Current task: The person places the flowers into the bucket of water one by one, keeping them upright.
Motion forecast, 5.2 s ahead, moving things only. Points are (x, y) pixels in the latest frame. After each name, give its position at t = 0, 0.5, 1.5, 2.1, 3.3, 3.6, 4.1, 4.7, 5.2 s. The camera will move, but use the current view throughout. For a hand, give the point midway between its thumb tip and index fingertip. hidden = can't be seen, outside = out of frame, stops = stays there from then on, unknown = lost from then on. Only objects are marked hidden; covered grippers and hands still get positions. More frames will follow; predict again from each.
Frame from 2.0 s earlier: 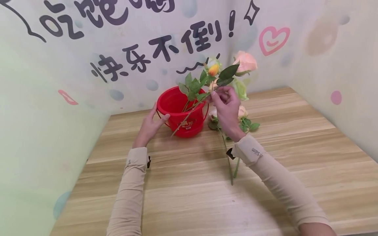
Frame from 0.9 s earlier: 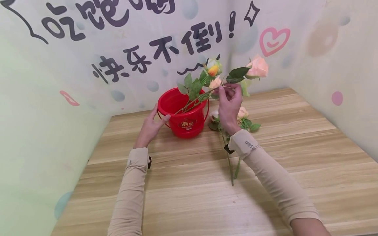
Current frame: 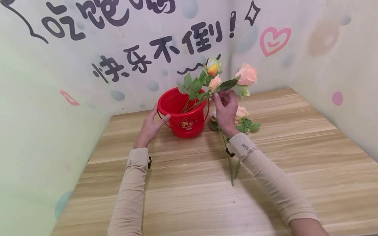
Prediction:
small pink rose: (246, 75) (236, 82) (229, 89) (227, 90) (215, 88) stops
right hand: (216, 94) (211, 98) (206, 101) (204, 103) (207, 105) (214, 107) (232, 112) (247, 122) (249, 130)

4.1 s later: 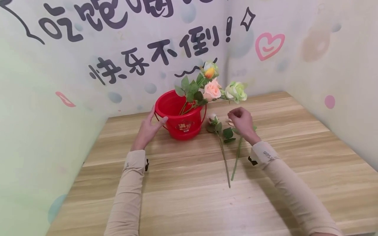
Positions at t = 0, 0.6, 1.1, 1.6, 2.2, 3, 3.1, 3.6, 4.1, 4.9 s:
large peach rose: (232, 121) (232, 121) (232, 121) (232, 121) (235, 118) (234, 111) (234, 111) (233, 121) (233, 121) (239, 110)
right hand: (229, 113) (243, 124) (245, 132) (242, 135) (240, 136) (244, 129) (244, 128) (248, 123) (243, 132) (245, 127)

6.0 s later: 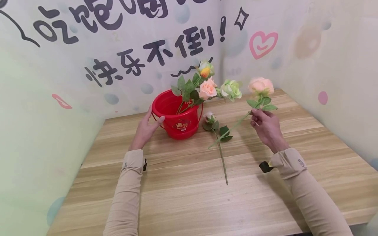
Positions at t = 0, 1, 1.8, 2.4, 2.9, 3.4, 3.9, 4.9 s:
large peach rose: (261, 88) (245, 82) (253, 78) (238, 77) (227, 80) (220, 85) (214, 87) (210, 90)
right hand: (252, 110) (223, 108) (221, 97) (213, 96) (204, 99) (199, 101) (196, 102) (194, 105)

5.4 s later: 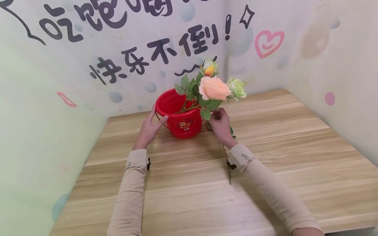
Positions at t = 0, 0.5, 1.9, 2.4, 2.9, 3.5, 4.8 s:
white rose: (213, 117) (213, 117) (213, 116) (212, 115) (215, 115) (233, 102) (265, 87)
right hand: (208, 113) (222, 121) (218, 137) (216, 135) (218, 135) (228, 124) (241, 114)

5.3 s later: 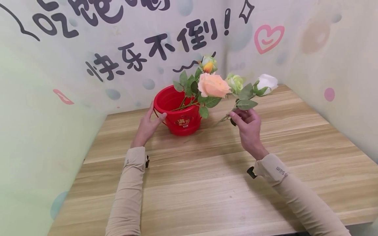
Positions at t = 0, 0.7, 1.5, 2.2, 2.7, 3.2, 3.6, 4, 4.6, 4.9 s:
white rose: (266, 83) (266, 84) (263, 85) (247, 84) (235, 83) (227, 82) (221, 82) (215, 81) (208, 82) (207, 82)
right hand: (231, 111) (223, 104) (220, 96) (211, 97) (204, 97) (198, 97) (195, 96) (191, 96) (188, 100) (189, 101)

